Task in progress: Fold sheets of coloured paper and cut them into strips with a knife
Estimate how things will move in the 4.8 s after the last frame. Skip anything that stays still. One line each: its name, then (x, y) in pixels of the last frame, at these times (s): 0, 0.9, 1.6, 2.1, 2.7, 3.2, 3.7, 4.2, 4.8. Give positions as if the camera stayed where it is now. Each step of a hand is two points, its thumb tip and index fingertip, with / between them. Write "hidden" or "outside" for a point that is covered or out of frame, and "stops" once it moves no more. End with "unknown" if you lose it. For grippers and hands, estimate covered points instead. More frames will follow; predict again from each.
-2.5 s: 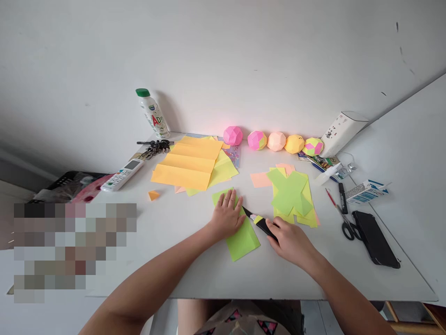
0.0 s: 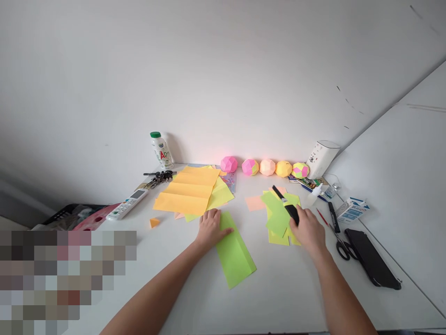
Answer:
black and yellow utility knife: (291, 210) (314, 230) stops
folded green paper: (233, 249) (244, 267) (242, 247) (243, 256) (247, 263) (237, 253) (238, 256) stops
green paper strip: hidden (259, 270) (279, 218) stops
left hand: (231, 228)/(223, 213) (235, 226)/(229, 225) (228, 215)/(222, 220) (233, 217)/(226, 224) (235, 220)/(228, 223) (226, 214)/(217, 216) (237, 239)/(236, 228) (240, 243)/(234, 222) (239, 242)/(235, 222)
right hand: (294, 219)/(294, 208) (252, 245)/(250, 247) (286, 215)/(285, 219) (247, 251)/(246, 236) (246, 251)/(256, 260) (251, 252)/(252, 263) (254, 255)/(244, 249) (265, 269)/(253, 270) (298, 252)/(291, 245)

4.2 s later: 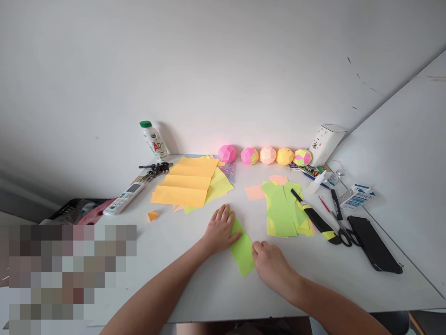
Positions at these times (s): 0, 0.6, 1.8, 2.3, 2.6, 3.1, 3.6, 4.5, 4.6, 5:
black and yellow utility knife: (316, 219) (316, 219) (300, 291) (297, 289) (295, 286) (294, 286) (288, 288) (282, 288) (282, 288) (278, 277)
left hand: (241, 232)/(235, 213) (240, 232)/(235, 213) (240, 229)/(237, 222) (240, 229)/(237, 223) (240, 229)/(237, 222) (240, 230)/(238, 223) (248, 240)/(244, 233) (255, 247)/(250, 223) stops
right hand: (266, 257)/(255, 258) (300, 242)/(293, 234) (326, 312)/(310, 286) (323, 308)/(306, 284) (323, 308)/(307, 285) (320, 305)/(305, 282) (314, 312)/(297, 286) (307, 320)/(289, 294) (308, 318)/(290, 293) (301, 299)/(284, 279)

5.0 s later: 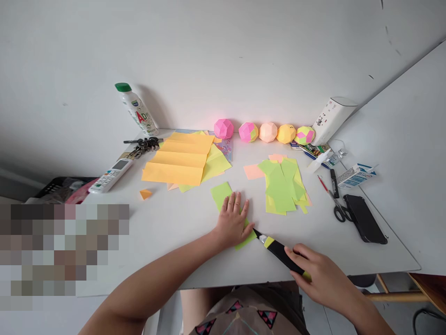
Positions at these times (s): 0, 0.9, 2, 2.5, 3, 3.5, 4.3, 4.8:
black and yellow utility knife: (277, 250) (275, 243) (266, 229) (259, 218) (254, 209) (250, 203) (243, 196) (305, 181)
folded green paper: (233, 215) (234, 215) (237, 222) (238, 222) (238, 222) (239, 223) (238, 223) (236, 218)
left hand: (254, 223)/(248, 201) (247, 216)/(242, 198) (242, 211)/(235, 191) (242, 211)/(235, 190) (243, 212)/(233, 187) (243, 212)/(233, 187) (243, 212)/(232, 186) (230, 197)/(223, 182)
right hand: (296, 267)/(281, 250) (292, 259)/(280, 243) (282, 244)/(271, 231) (272, 231)/(262, 218) (266, 220)/(257, 208) (262, 213)/(254, 202) (251, 206)/(247, 195) (308, 192)/(309, 179)

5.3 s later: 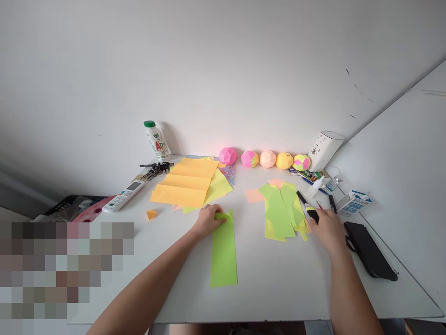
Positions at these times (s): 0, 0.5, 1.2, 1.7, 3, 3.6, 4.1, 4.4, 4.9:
black and yellow utility knife: (311, 213) (318, 222) stops
folded green paper: (224, 249) (245, 234) (246, 251) (240, 235) (287, 210) stops
creased orange paper sheet: (186, 182) (186, 182) (186, 182) (186, 182) (192, 182) (182, 192) (214, 269) (219, 253) (217, 257)
left hand: (227, 220)/(221, 216) (228, 212)/(227, 206) (239, 239)/(236, 231) (243, 238)/(238, 232) (166, 190)/(158, 184) (175, 198)/(178, 192) (212, 278)/(223, 278) (225, 218)/(232, 208) (225, 258)/(235, 229)
right hand: (309, 217)/(307, 213) (256, 236)/(254, 221) (251, 246)/(248, 237) (255, 240)/(250, 242) (280, 219)/(279, 216) (271, 228)/(268, 215) (251, 309)/(237, 293) (249, 243)/(260, 254) (253, 245)/(246, 237)

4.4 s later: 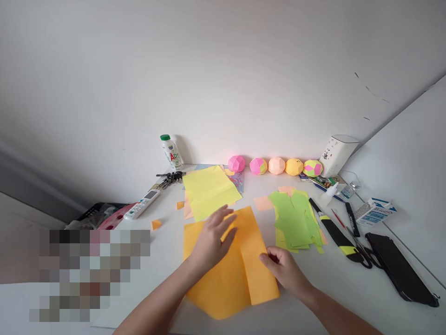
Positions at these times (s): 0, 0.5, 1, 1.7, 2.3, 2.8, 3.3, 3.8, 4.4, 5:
black and yellow utility knife: (334, 232) (334, 232) (334, 232) (334, 232) (334, 232) (336, 231) (341, 238) (346, 272) (322, 325) (312, 314)
creased orange paper sheet: (229, 263) (228, 266) (220, 274) (220, 274) (221, 266) (214, 266) (214, 266) (215, 265) stops
left hand: (234, 227)/(241, 217) (235, 268)/(244, 238) (245, 240)/(247, 227) (246, 238)/(249, 222) (245, 236)/(248, 223) (245, 236)/(246, 223) (243, 234)/(245, 223) (243, 234)/(244, 222) (242, 234)/(245, 223) (240, 235)/(246, 237)
right hand: (259, 254)/(271, 266) (263, 256)/(256, 247) (250, 267)/(244, 247) (256, 286)/(262, 295) (326, 240)/(327, 241) (345, 245)/(350, 231) (345, 251)/(343, 234) (355, 293)/(338, 257) outside/(323, 309) outside/(311, 297)

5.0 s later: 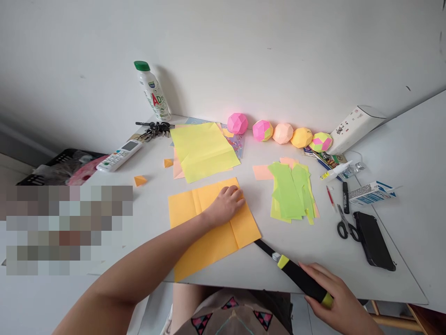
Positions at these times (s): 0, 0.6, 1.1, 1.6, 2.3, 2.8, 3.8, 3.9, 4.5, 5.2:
black and yellow utility knife: (295, 274) (285, 269) (281, 265) (285, 264) (283, 255) (280, 246) (279, 235) (280, 234) (272, 222) (263, 206)
left hand: (236, 202)/(241, 204) (257, 219)/(248, 201) (257, 219)/(249, 195) (257, 219)/(248, 195) unknown
right hand: (310, 290)/(296, 261) (298, 292)/(282, 262) (294, 287)/(278, 258) (298, 290)/(285, 259) (295, 273)/(282, 248) (291, 263)/(279, 239) (286, 247)/(273, 226) (286, 248)/(273, 226) (278, 237)/(269, 218) (270, 221)/(262, 204)

